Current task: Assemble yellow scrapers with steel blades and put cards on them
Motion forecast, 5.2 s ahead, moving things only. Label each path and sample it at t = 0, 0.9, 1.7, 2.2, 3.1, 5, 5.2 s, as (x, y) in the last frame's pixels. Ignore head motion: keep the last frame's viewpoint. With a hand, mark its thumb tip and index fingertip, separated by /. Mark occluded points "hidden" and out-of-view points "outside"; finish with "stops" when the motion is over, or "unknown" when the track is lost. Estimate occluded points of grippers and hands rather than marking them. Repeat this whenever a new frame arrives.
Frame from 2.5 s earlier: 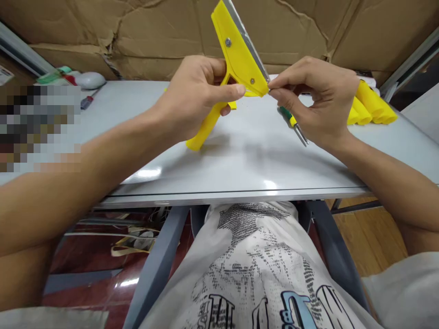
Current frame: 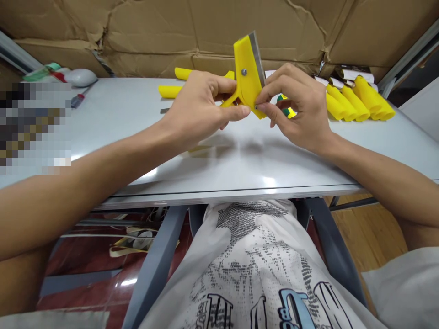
yellow scraper with steel blade: (237, 95) (230, 107) (222, 118) (221, 119) (220, 118) (221, 119) (229, 118)
green and yellow screwdriver: (287, 107) (287, 110) (286, 67) (285, 68) (278, 70) (304, 49) (299, 84)
left hand: (252, 114)/(248, 115) (252, 114)/(233, 122) (249, 133)/(243, 130) (249, 134)/(243, 130) (250, 135)/(243, 133) (248, 134)/(245, 136) (246, 124)/(263, 120)
right hand: (247, 103)/(259, 105) (247, 117)/(253, 110) (281, 66)/(297, 14) (286, 60)/(316, 5) (329, 48)/(318, 11) (282, 33)/(284, 36) (310, 94)/(317, 119)

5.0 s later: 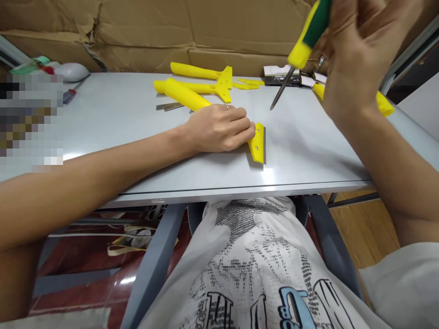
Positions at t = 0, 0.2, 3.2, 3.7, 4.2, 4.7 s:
yellow scraper with steel blade: (219, 117) (227, 115) (243, 121) (243, 121) (243, 121) (253, 130)
green and yellow screwdriver: (305, 44) (299, 81) (288, 107) (288, 107) (288, 107) (293, 118)
left hand: (247, 132)/(244, 134) (245, 122)/(262, 118) (171, 255)/(160, 262) unknown
right hand: (282, 26)/(285, 30) (310, 91)/(317, 117) (328, 252)/(334, 245) (317, 254)/(310, 247) (339, 255)/(338, 246) (285, 114)/(286, 89)

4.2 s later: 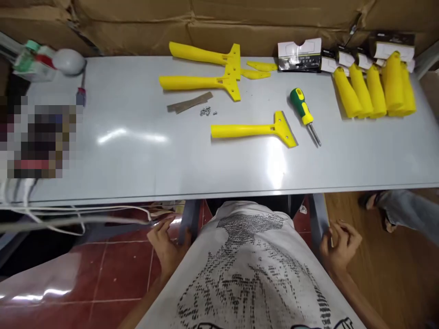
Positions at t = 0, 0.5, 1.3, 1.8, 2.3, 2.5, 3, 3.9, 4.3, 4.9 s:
yellow scraper with steel blade: (257, 131) (260, 125) (248, 125) (248, 124) (249, 120) (248, 118) (248, 120) (248, 118) stops
green and yellow screwdriver: (305, 114) (301, 111) (311, 69) (302, 65) (292, 63) (298, 58) (298, 58) (306, 60) (307, 60) (296, 59)
left hand: (190, 227)/(186, 221) (268, 133)/(275, 109) (254, 122)/(266, 121) (253, 121)/(268, 120) (261, 123)/(271, 120) (261, 123)/(270, 120) (261, 124)/(270, 120) (261, 125)/(268, 121) (262, 126)/(269, 121) (263, 126)/(268, 117)
right hand: (319, 226)/(320, 219) (295, 108)/(300, 73) (306, 75)/(344, 22) (298, 76)/(328, 11) (277, 83)/(301, 12) (287, 77)/(314, 4) (290, 84)/outside (304, 74)/outside (317, 91)/outside (293, 81)/outside

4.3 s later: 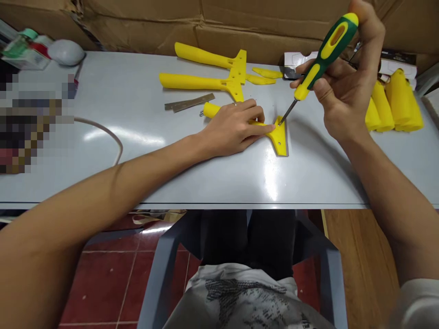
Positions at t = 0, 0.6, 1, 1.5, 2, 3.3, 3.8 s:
green and yellow screwdriver: (318, 69) (305, 70) (309, 70) (324, 60) (322, 66) (317, 67) (318, 73)
right hand: (329, 99)/(361, 11) (301, 90)/(331, 17) (299, 110)/(340, 27) (301, 93)/(370, 13) (328, 93)/(367, 12) (322, 99)/(348, 16) (290, 100)/(347, 19)

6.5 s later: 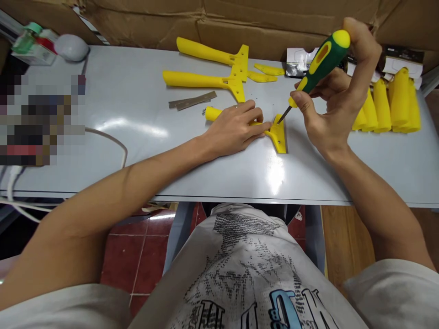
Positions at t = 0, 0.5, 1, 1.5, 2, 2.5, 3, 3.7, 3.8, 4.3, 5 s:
yellow scraper with steel blade: (251, 125) (251, 125) (252, 125) (250, 124) (251, 126) (253, 123) (298, 74) (245, 72) (235, 74) outside (215, 14)
green and yellow screwdriver: (312, 77) (317, 76) (314, 74) (307, 67) (301, 88) (312, 83) stops
black and white packaging card: (300, 62) (300, 62) (300, 62) (300, 62) (300, 62) (300, 62) (300, 62) (307, 56) (304, 59) (328, 24) (276, 91)
left hand: (266, 135)/(270, 127) (267, 135)/(270, 127) (265, 134)/(272, 127) (265, 133)/(269, 125) (265, 134)/(270, 127) (265, 126)/(279, 119) (306, 81)/(310, 87) (246, 77)/(274, 69) (242, 80)/(263, 67) (210, 14)/(207, 17) (226, 28)/(224, 48)
right hand: (292, 109)/(345, 29) (310, 101)/(348, 17) (308, 111)/(336, 17) (293, 93)/(323, 57) (306, 87)/(305, 65) (287, 97)/(284, 102) (328, 64)/(324, 66) (299, 71)/(300, 57) (296, 73)/(296, 55) (321, 22)/(324, 21) (282, 92)/(279, 88)

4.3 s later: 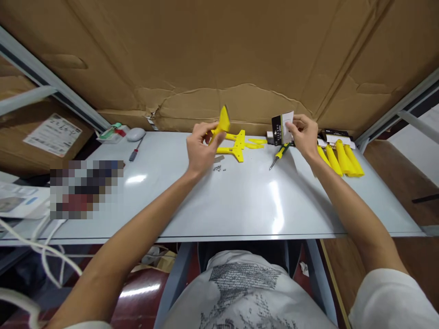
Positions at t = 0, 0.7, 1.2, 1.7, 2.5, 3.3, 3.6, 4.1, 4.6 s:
yellow scraper with steel blade: (218, 130) (231, 141) (247, 152) (251, 155) (308, 149) (331, 153) stops
black and white packaging card: (283, 129) (258, 161) (252, 156) (237, 137) (300, 126) (325, 134) stops
yellow scraper body without blade: (221, 151) (221, 151) (221, 151) (221, 151) (221, 151) (221, 151) (220, 150) (221, 151) (244, 159)
left hand: (226, 132)/(223, 129) (234, 140)/(231, 140) (239, 146)/(245, 150) (241, 149)/(235, 138) (246, 156)/(246, 151) (244, 156)/(244, 156) (225, 152)/(225, 149) (221, 157)/(223, 149) (245, 163)/(247, 155)
right hand: (281, 124)/(284, 121) (263, 161)/(263, 155) (261, 167)/(258, 159) (259, 164)/(256, 154) (301, 142)/(299, 131) (331, 139)/(327, 136) (292, 149)/(285, 146) (282, 161)/(267, 154) (263, 169)/(265, 163)

